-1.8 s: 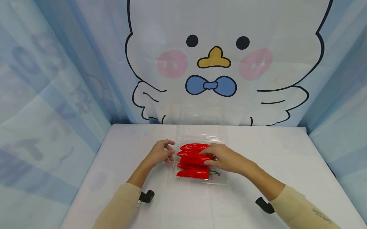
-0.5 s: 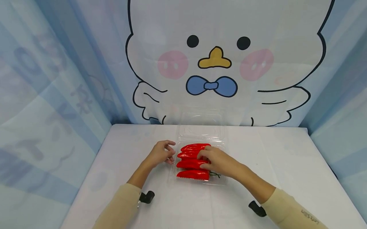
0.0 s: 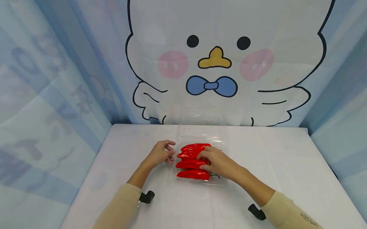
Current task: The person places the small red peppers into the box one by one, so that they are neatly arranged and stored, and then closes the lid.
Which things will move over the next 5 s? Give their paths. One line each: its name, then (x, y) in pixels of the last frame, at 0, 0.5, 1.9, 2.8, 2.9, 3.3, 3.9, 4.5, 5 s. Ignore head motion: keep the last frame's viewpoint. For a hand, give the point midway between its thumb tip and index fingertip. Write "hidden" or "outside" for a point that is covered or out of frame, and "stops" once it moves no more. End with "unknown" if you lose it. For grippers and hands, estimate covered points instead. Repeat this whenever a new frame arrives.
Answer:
clear plastic box with hinged lid: (201, 152) (201, 152) (201, 152) (201, 152) (201, 152) (201, 153) (201, 151) (203, 147) (204, 144)
right hand: (200, 164) (202, 162) (222, 130) (225, 121) (225, 121) (226, 121) (226, 119) (226, 114) (229, 113)

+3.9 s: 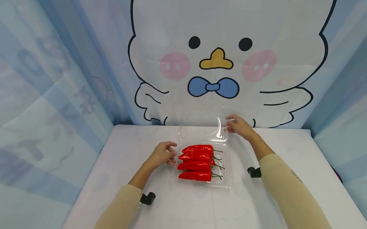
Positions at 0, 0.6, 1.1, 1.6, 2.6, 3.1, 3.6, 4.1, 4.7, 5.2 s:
clear plastic box with hinged lid: (202, 152) (204, 148) (206, 145) (206, 144) (206, 149) (207, 151) (207, 152) stops
left hand: (179, 149) (180, 148) (181, 147) (182, 145) (180, 139) (177, 134) (179, 144) (179, 149) (180, 159) (181, 166)
right hand: (227, 120) (228, 115) (230, 114) (231, 116) (234, 128) (236, 137) (237, 144) (236, 152) (235, 159) (236, 170)

